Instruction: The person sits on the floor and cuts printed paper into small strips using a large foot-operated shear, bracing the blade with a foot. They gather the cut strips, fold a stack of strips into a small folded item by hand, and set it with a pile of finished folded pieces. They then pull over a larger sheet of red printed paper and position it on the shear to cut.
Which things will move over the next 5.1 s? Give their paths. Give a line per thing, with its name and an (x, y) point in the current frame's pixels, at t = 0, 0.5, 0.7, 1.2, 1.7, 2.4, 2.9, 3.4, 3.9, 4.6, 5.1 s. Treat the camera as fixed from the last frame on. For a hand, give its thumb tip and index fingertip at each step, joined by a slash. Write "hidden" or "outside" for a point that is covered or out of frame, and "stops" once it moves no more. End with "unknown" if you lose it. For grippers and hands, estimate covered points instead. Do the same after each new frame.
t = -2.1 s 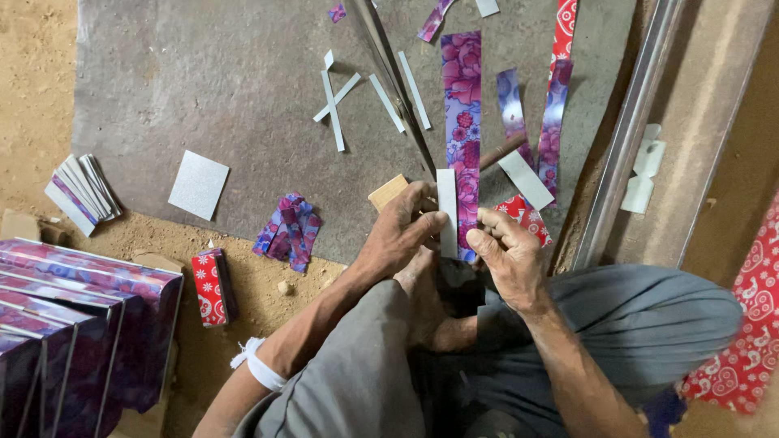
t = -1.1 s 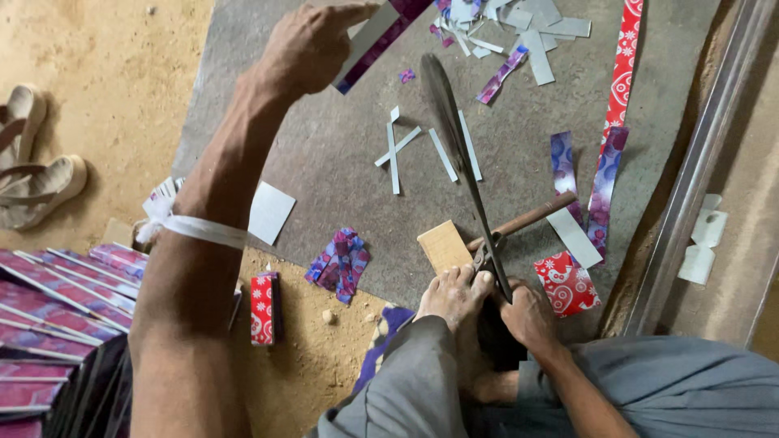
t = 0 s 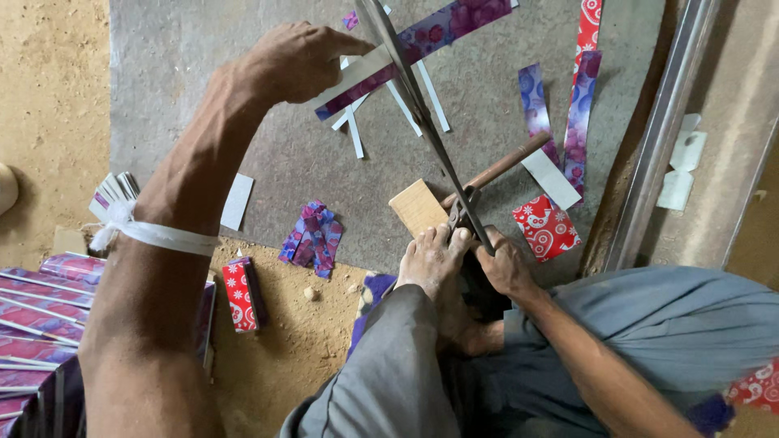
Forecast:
large metal shear: (424, 119) (430, 123) (427, 123) (432, 131) (423, 118) (429, 128) (409, 110) (409, 110) (409, 110) (409, 110) (431, 117)
small grey template strip: (353, 75) (339, 2) (341, 21) (369, 25) (366, 25) (395, 75) (326, 184) (323, 192) (320, 200) (449, 173) (365, 52)
purple floral paper strip: (428, 34) (426, 34) (426, 34) (426, 34) (426, 34) (426, 34) (426, 34) (431, 37) (519, 16) (446, 158) (363, 21)
left hand: (318, 65)/(367, 48) (336, 19)/outside (338, 38)/outside (368, 44)/outside (365, 43)/outside (392, 88)/(373, 43) (325, 194)/(335, 182) (326, 240)/(320, 229) (315, 213)/(326, 202) (442, 183)/(435, 140) (358, 76)/(331, 18)
right hand: (474, 244)/(481, 238) (486, 255)/(486, 223) (486, 255)/(483, 223) (481, 255)/(484, 224) (474, 232)/(478, 234) (474, 233)/(476, 231) (496, 202)/(504, 177) (440, 63)/(438, 26) (559, 40)/(566, 10) (469, 228)/(479, 183) (483, 233)/(503, 198)

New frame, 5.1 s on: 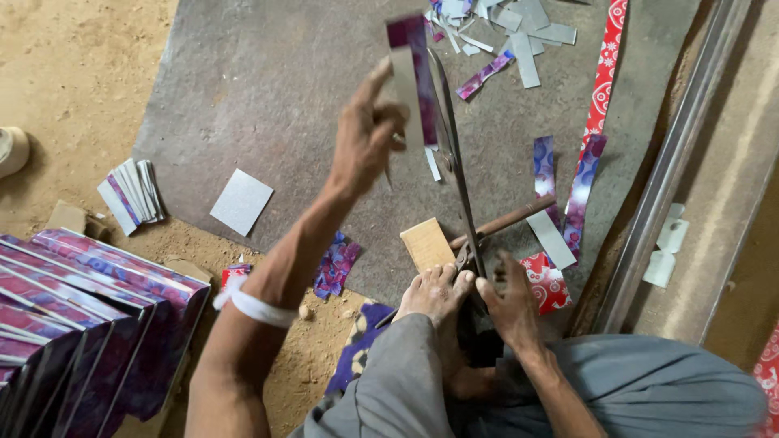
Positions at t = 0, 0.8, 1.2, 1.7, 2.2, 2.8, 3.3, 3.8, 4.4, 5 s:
large metal shear: (455, 164) (455, 180) (447, 168) (453, 176) (446, 175) (450, 173) (441, 161) (447, 159) stops
small grey template strip: (407, 97) (413, 78) (409, 79) (419, 109) (419, 126) (397, 114) (400, 115) (317, 242) (307, 234) (426, 246)
purple floral paper strip: (419, 73) (416, 38) (414, 35) (416, 59) (416, 78) (438, 101) hidden hidden hidden hidden
purple and blue floral paper strip: (583, 192) (583, 192) (583, 192) (583, 192) (583, 192) (583, 192) (583, 192) (583, 192) (583, 192) (583, 173)
white rectangular card piece: (551, 240) (551, 240) (551, 240) (551, 240) (551, 240) (551, 240) (551, 240) (543, 232) (605, 208) (606, 209)
left hand: (396, 116)/(383, 63) (407, 92)/(389, 42) (403, 92)/(386, 44) (412, 126)/(396, 77) (415, 139)/(402, 99) (372, 112)/(399, 100) (372, 119)/(390, 112) (323, 251)/(312, 250) (316, 244)/(315, 246) (420, 251)/(423, 233)
right hand: (481, 279)/(503, 249) (477, 300)/(481, 274) (469, 284)/(472, 276) (469, 296)/(475, 266) (461, 268)/(465, 274) (471, 295)/(472, 266) (459, 276)/(461, 272) (539, 255)/(564, 238) (597, 234)/(625, 225) (570, 252)/(564, 246)

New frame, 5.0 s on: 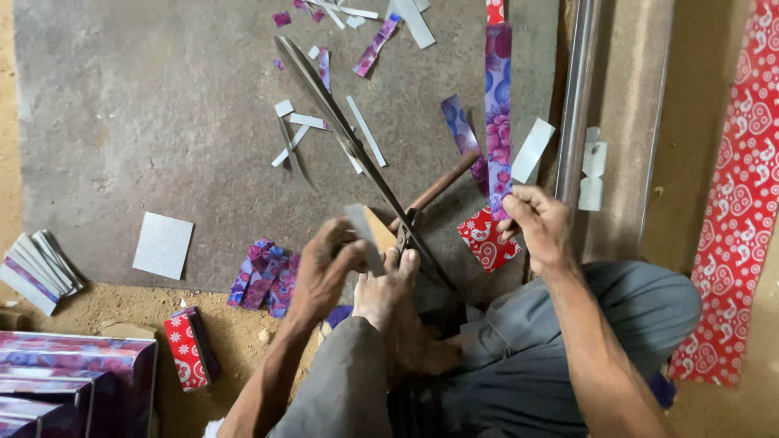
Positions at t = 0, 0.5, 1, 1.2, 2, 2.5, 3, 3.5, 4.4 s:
large metal shear: (353, 146) (353, 146) (373, 154) (377, 149) (368, 161) (365, 155) (369, 161) (365, 154) (370, 160)
small grey template strip: (365, 237) (410, 209) (334, 132) (230, 38) (285, 114) (238, 64) (288, 63) (297, 68) (330, 109)
purple and blue floral paper strip: (498, 122) (385, 135) (343, 41) outside (346, 75) (350, 65) stops
left hand: (359, 244)/(359, 225) (406, 216)/(401, 176) (319, 146)/(316, 91) (193, 22)/outside (258, 102)/(299, 86) (236, 64)/(224, 15) (287, 76)/(247, 28) (293, 78)/(257, 33) (328, 116)/(298, 76)
right hand: (507, 202)/(503, 197) (430, 260)/(436, 219) (426, 261)/(437, 222) (434, 266)/(438, 256) (440, 283)/(429, 252) (432, 262)/(431, 251) (439, 273)/(433, 242) (435, 273)/(429, 250) (426, 251)/(426, 247)

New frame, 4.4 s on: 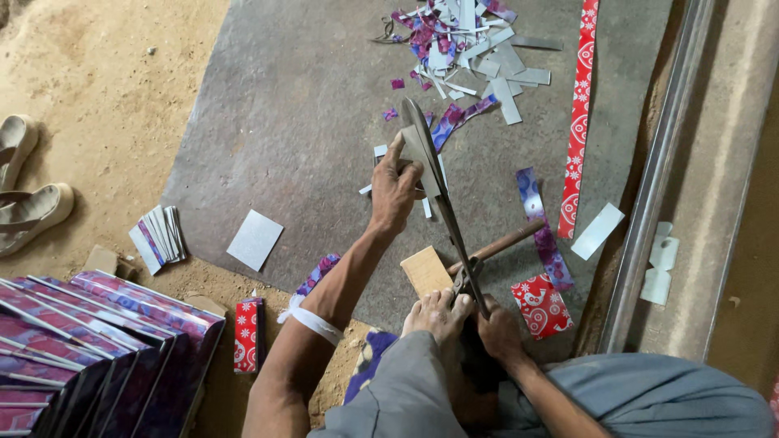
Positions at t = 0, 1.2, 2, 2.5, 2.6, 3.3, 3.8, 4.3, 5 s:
large metal shear: (446, 207) (437, 186) (437, 186) (437, 186) (437, 186) (437, 186) (437, 186) (437, 186) (448, 202)
small grey template strip: (420, 158) (304, 274) (367, 267) (380, 277) (379, 274) (396, 266) (460, 250) (458, 255) (387, 93)
purple and blue floral paper strip: (447, 125) (453, 133) (458, 137) (456, 136) (453, 136) (456, 135) (468, 234) (464, 244) (387, 73)
left hand: (418, 163)/(401, 128) (302, 270)/(309, 263) (362, 269)/(364, 256) (377, 278)/(377, 261) (378, 275)/(376, 258) (393, 268)/(393, 251) (454, 253)/(458, 227) (450, 263)/(449, 226) (383, 105)/(369, 65)
right hand: (473, 304)/(474, 300) (470, 135)/(466, 129) (473, 147)/(474, 137) (467, 145)/(469, 127) (468, 146)/(469, 135) (470, 141)/(472, 133) (492, 270)/(493, 250) (466, 297)/(478, 261) (484, 317)/(486, 298)

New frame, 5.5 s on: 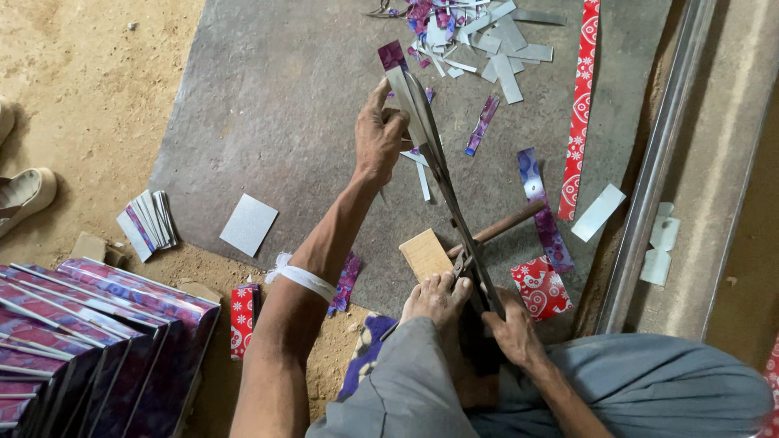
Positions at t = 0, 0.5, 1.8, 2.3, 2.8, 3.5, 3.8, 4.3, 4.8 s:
small grey template strip: (407, 106) (407, 105) (371, 126) (399, 140) (351, 218) (364, 245) (494, 261) (467, 240) (388, 117)
purple and blue floral paper strip: (397, 66) (396, 64) (401, 112) (431, 125) hidden hidden hidden hidden hidden
blue and purple floral paper strip: (542, 211) (542, 211) (542, 211) (542, 211) (542, 211) (578, 199) (526, 192) (462, 174) (415, 53)
left hand: (400, 118)/(386, 75) (400, 119)/(384, 76) (348, 127)/(374, 118) (377, 144)/(399, 131) (342, 223)/(346, 234) (363, 247)/(369, 251) (480, 262)/(484, 259) (461, 244)/(461, 208) (374, 124)/(387, 86)
right hand: (487, 315)/(486, 289) (469, 284)/(475, 284) (478, 307)/(477, 276) (475, 308)/(475, 288) (501, 255)/(505, 241) (566, 246)/(567, 247) (533, 264)/(528, 253) (479, 290)/(496, 246) (479, 300)/(491, 272)

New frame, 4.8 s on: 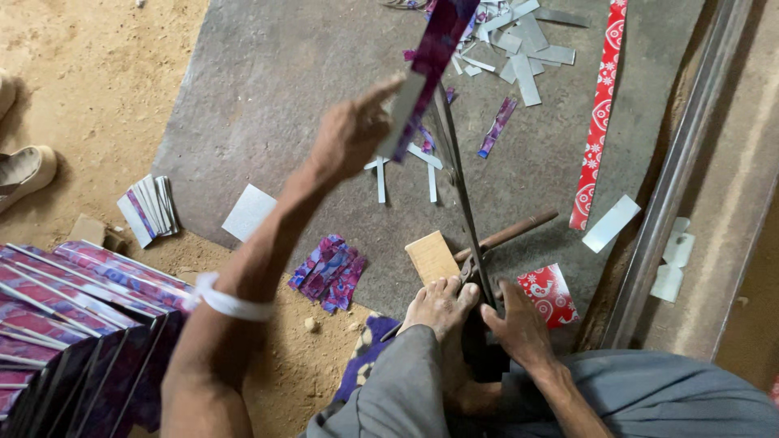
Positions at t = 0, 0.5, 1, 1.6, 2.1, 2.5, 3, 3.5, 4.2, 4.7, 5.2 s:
small grey template strip: (402, 113) (389, 114) (395, 129) (400, 132) (389, 73) (415, 95) (412, 96) (428, 139) (345, 223) (309, 248) (393, 243)
blue and purple floral paper strip: (436, 49) (450, 94) (456, 117) (450, 115) (455, 122) (455, 122) (455, 122) (455, 122) (455, 122) (455, 118) (512, 120)
left hand: (387, 120)/(403, 81) (363, 96)/(409, 91) (370, 117)/(414, 110) (374, 121)/(418, 112) (385, 85)/(367, 40) (410, 109)/(397, 67) (409, 109)/(395, 67) (423, 151)/(412, 112) (347, 233)/(353, 231) (319, 255)/(310, 250) (386, 237)/(390, 233)
right hand: (483, 305)/(496, 277) (489, 322)/(488, 290) (486, 328)/(488, 288) (473, 300)/(477, 296) (486, 318)/(488, 287) (483, 320)/(486, 286) (472, 300)/(476, 295) (476, 313)/(479, 292) (506, 255)/(513, 236) (445, 147)/(462, 126) (523, 146)/(516, 140)

